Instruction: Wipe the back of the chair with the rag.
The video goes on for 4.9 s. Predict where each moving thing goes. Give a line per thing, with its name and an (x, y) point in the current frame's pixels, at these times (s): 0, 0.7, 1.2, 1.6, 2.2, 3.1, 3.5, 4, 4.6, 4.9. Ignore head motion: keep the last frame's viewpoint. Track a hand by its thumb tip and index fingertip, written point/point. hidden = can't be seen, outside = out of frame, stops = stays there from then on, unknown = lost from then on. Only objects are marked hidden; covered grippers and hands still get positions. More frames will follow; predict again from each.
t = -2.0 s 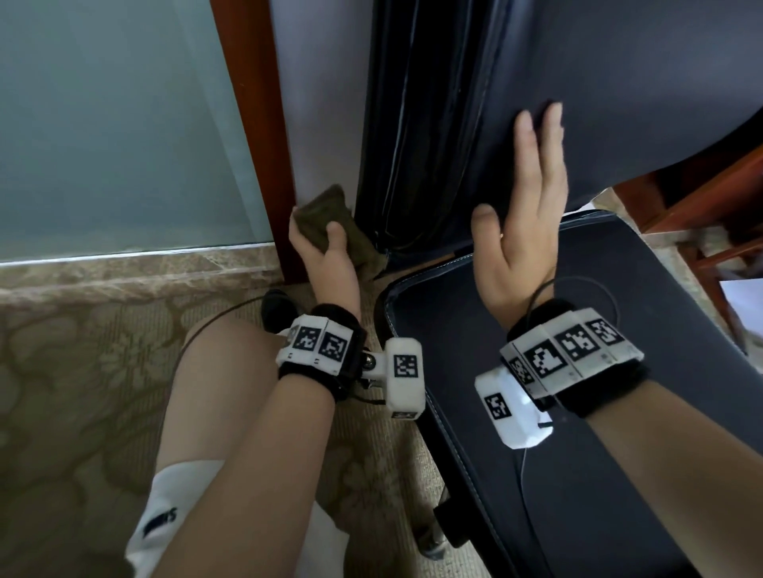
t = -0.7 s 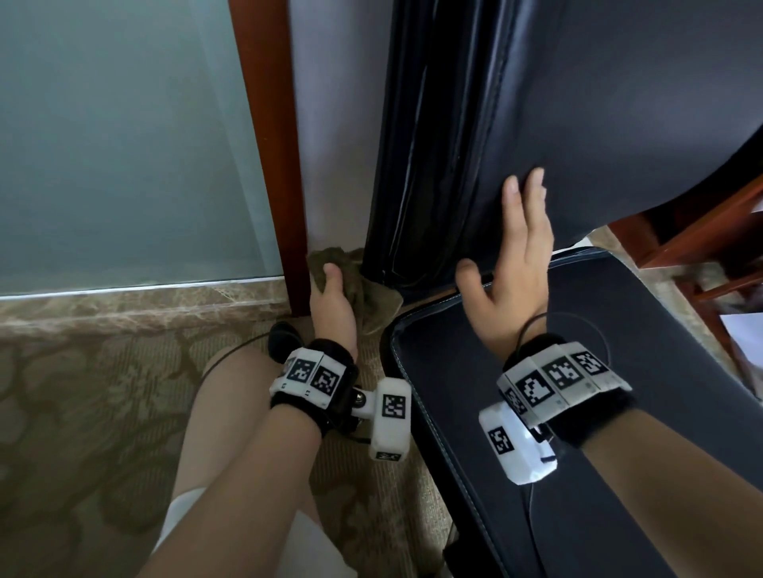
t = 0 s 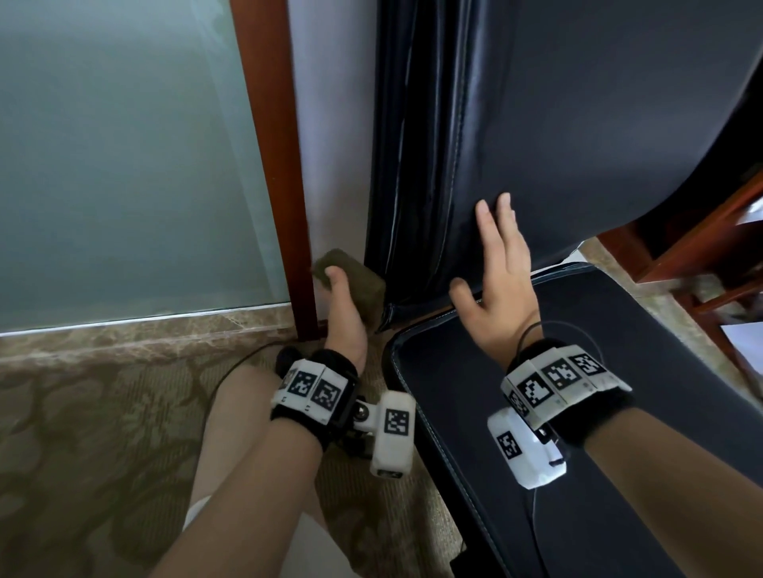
olive green rag: (354, 284) (370, 294) (328, 311) (364, 310) (369, 306) (362, 285) (356, 199) (341, 176) (371, 159) (368, 204)
left hand: (324, 259)/(339, 264) (385, 278)/(375, 280) (322, 293)/(313, 308) (382, 309)/(360, 292) (370, 296)/(358, 307) (388, 291)/(355, 281) (385, 229)/(343, 188) (375, 210)/(330, 162) (395, 195)/(365, 145) (398, 234)/(369, 188)
right hand: (457, 278)/(482, 203) (453, 274)/(483, 199) (460, 275)/(481, 200) (462, 276)/(483, 202) (476, 280)/(482, 204) (529, 286)/(533, 237) (508, 242)/(521, 163) (486, 204)/(486, 129) (460, 217)/(478, 137) (459, 217)/(479, 136)

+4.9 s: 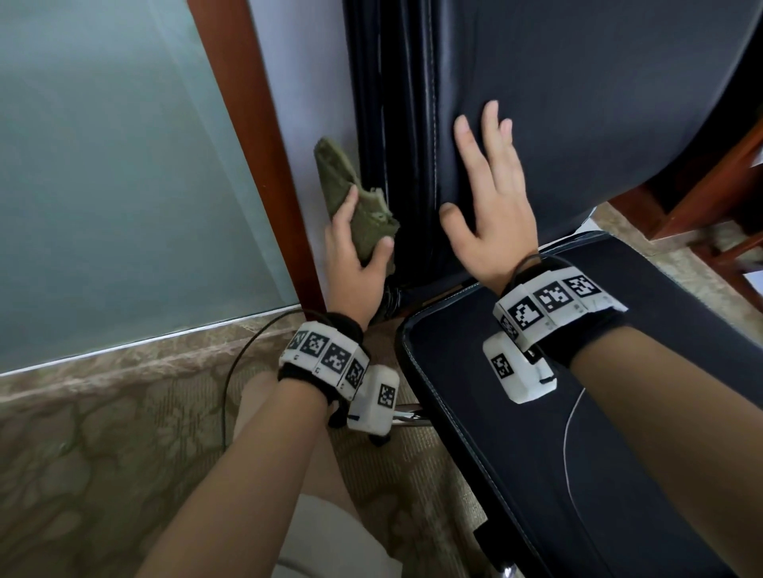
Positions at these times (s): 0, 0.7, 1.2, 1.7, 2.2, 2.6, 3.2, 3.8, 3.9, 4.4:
olive green rag: (358, 205) (356, 150) (361, 205) (346, 51) (358, 143) outside (348, 76) outside outside outside
left hand: (390, 231)/(357, 189) (383, 172)/(345, 130) (383, 227)/(357, 193) (377, 88)/(341, 39) (386, 161)/(358, 129) outside (383, 108)/(349, 56) (383, 17)/outside (375, 31)/outside (380, 24)/outside
right hand: (449, 208)/(458, 123) (441, 214)/(457, 124) (447, 217)/(459, 123) (450, 222)/(458, 126) (450, 231)/(457, 130) (497, 127)/(497, 33) (484, 135)/(484, 47) (468, 142)/(478, 49) (467, 142)/(481, 49) (466, 155)/(477, 68)

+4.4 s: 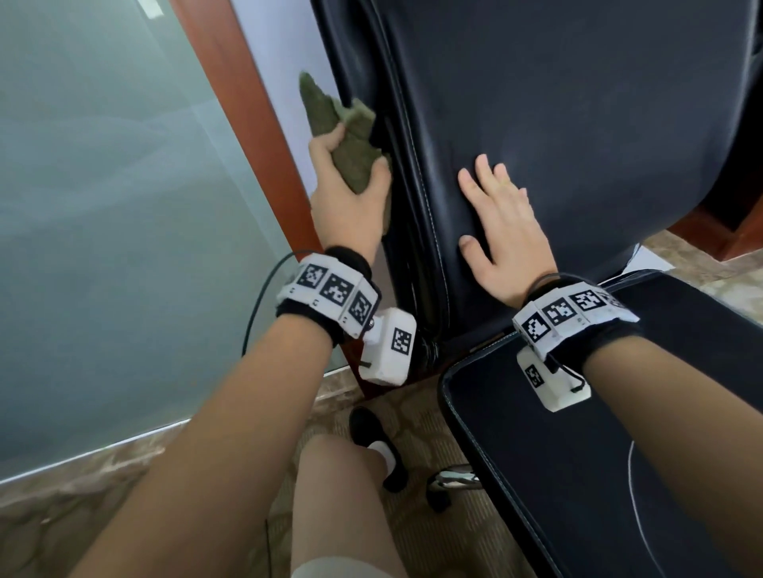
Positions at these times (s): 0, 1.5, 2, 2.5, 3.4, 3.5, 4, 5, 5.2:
olive green rag: (348, 141) (358, 172) (340, 112) (375, 250) (364, 177) (366, 177) (356, 183) (382, 246) (378, 209)
left hand: (377, 161)/(346, 137) (384, 180)/(357, 167) (362, 116)/(330, 113) (404, 251)/(374, 241) (387, 180)/(357, 173) (390, 178)/(359, 171) (383, 184)/(353, 171) (406, 257)/(380, 236) (403, 225)/(377, 204)
right hand: (465, 238)/(462, 172) (469, 247)/(467, 178) (466, 247)/(466, 176) (466, 249)/(467, 177) (470, 250)/(473, 178) (471, 246)/(476, 176) (469, 256)/(472, 185) (450, 247)/(477, 197) (452, 251)/(477, 196)

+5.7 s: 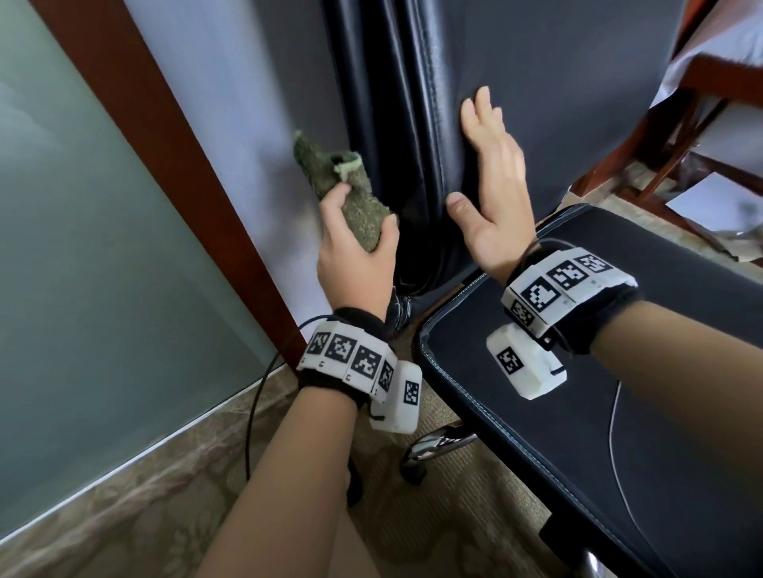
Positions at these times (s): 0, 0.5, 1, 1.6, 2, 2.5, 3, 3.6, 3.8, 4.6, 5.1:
olive green rag: (348, 194) (323, 88) (317, 55) (349, 196) (360, 242) (343, 163) (359, 240) (336, 209) (354, 206) (351, 271) (367, 272)
left hand: (392, 214)/(351, 186) (372, 96)/(323, 61) (359, 77)/(301, 45) (384, 212)/(346, 187) (391, 252)/(361, 233) (371, 166)/(332, 146) (393, 246)/(357, 234) (366, 216)/(327, 196) (386, 212)/(349, 191) (374, 274)/(342, 261) (397, 280)/(367, 261)
right hand: (451, 197)/(465, 109) (448, 199)/(460, 107) (449, 208)/(461, 117) (441, 221)/(457, 121) (445, 224)/(455, 122) (445, 225)/(455, 118) (443, 225)/(453, 122) (452, 231)/(458, 129) (450, 230)/(454, 132) (450, 231)/(461, 132) (453, 228)/(461, 140)

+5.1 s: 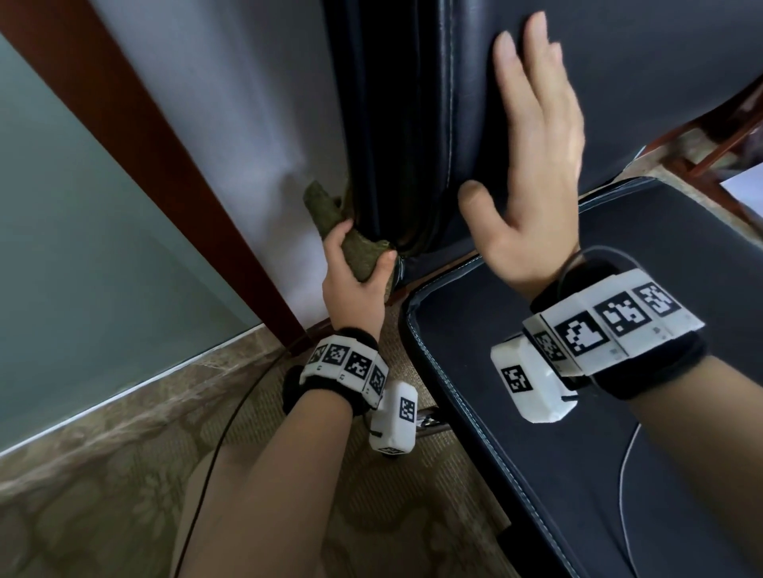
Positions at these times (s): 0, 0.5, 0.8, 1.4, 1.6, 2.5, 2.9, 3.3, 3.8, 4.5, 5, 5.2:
olive green rag: (351, 238) (341, 243) (355, 250) (350, 265) (363, 255) (357, 277) (364, 270) (359, 255) (367, 284) (362, 265) (364, 253) (366, 248)
left hand: (387, 252)/(351, 224) (367, 248)/(331, 228) (389, 258)/(348, 238) (375, 271)/(334, 244) (387, 260)/(337, 231) (380, 288)/(340, 260) (389, 275)/(352, 251) (389, 268)/(347, 244) (390, 286)/(355, 264) (391, 268)/(345, 250) (394, 263)/(332, 234) (403, 255)/(344, 227)
right hand: (465, 195)/(498, 50) (479, 287)/(520, 246) (481, 319)/(504, 268) stops

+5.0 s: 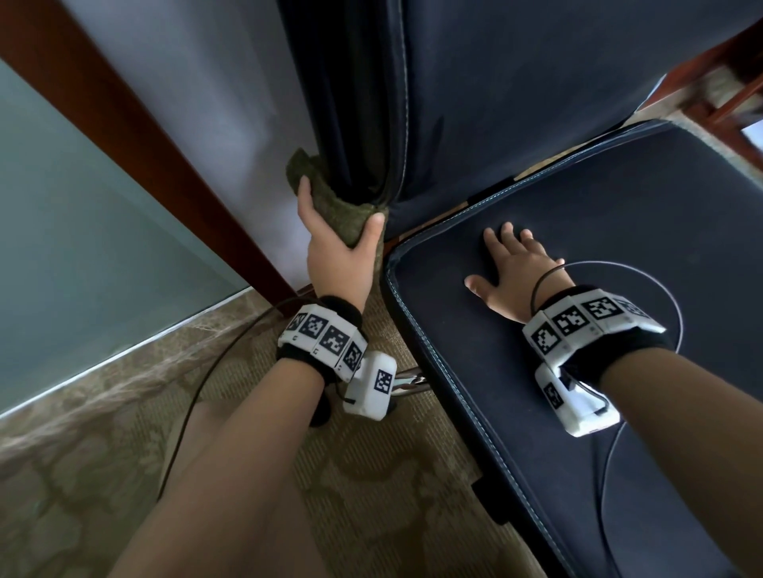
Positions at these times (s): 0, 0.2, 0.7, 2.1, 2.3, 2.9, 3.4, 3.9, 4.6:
olive green rag: (337, 206) (339, 200) (348, 234) (350, 211) (342, 237) (320, 250) (370, 257) (368, 246) (412, 297)
left hand: (370, 217)/(302, 186) (379, 207)/(315, 177) (377, 239)/(331, 211) (380, 228)/(327, 191) (365, 249)/(323, 210) (342, 244)/(310, 230) (346, 202)/(346, 207) (340, 194)/(320, 168) (337, 184)/(311, 153)
right hand: (464, 277)/(487, 227) (466, 277)/(488, 227) (467, 274)/(489, 227) (471, 278)/(487, 225) (470, 280)/(487, 226) (350, 286)/(357, 212) (361, 270)/(375, 251) (360, 256)/(379, 237) (408, 297)/(418, 294)

